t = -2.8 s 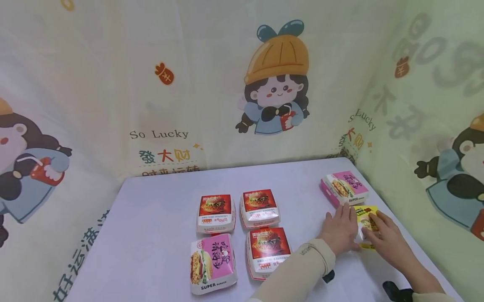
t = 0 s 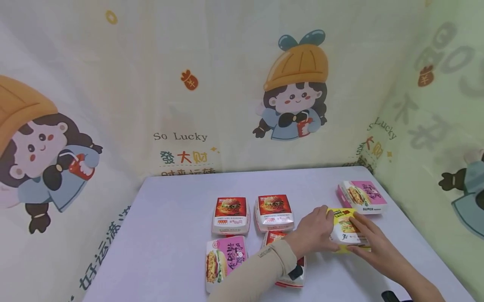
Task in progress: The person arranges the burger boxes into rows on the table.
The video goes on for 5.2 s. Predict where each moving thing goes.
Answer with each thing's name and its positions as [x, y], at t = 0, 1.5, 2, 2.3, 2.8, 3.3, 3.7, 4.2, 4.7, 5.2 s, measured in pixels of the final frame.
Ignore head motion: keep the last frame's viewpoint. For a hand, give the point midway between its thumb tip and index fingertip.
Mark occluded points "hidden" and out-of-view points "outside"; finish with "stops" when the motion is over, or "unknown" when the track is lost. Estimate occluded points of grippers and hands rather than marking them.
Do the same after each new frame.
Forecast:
yellow burger box: [347, 229] [341, 237] [344, 242] [342, 242] [338, 240] [338, 244] [337, 245] [336, 249] stops
left hand: [339, 234] [337, 243] [339, 248] [337, 247] [335, 245] [334, 251] [333, 253] [330, 259] [329, 260] [329, 242]
right hand: [351, 235] [344, 243] [347, 247] [344, 248] [341, 248] [341, 251] [339, 253] [336, 259] [336, 261] [343, 244]

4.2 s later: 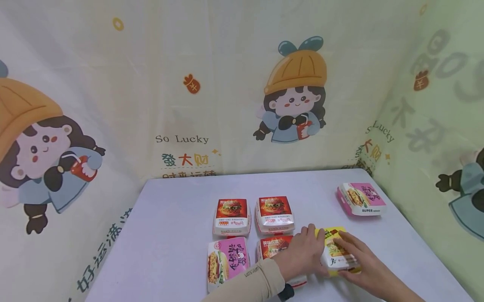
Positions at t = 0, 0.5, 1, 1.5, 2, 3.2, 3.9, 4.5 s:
left hand: [330, 259] [329, 260] [329, 243] [325, 226] [335, 217] [346, 203] [348, 196] [349, 198]
right hand: [336, 259] [335, 261] [343, 245] [351, 233] [362, 222] [369, 203] [363, 201] [363, 200]

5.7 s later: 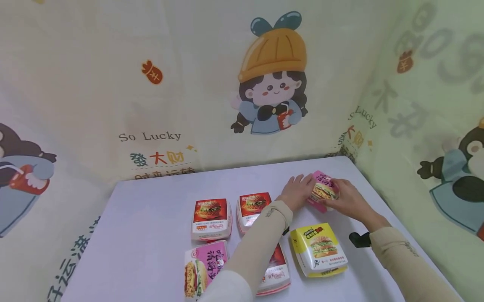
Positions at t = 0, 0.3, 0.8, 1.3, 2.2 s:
pink burger box: [321, 190] [316, 195] [309, 200] [305, 202] [301, 204]
left hand: [313, 186] [310, 191] [306, 201] [301, 200] [299, 205]
right hand: [327, 192] [321, 196] [313, 203] [308, 204] [304, 206]

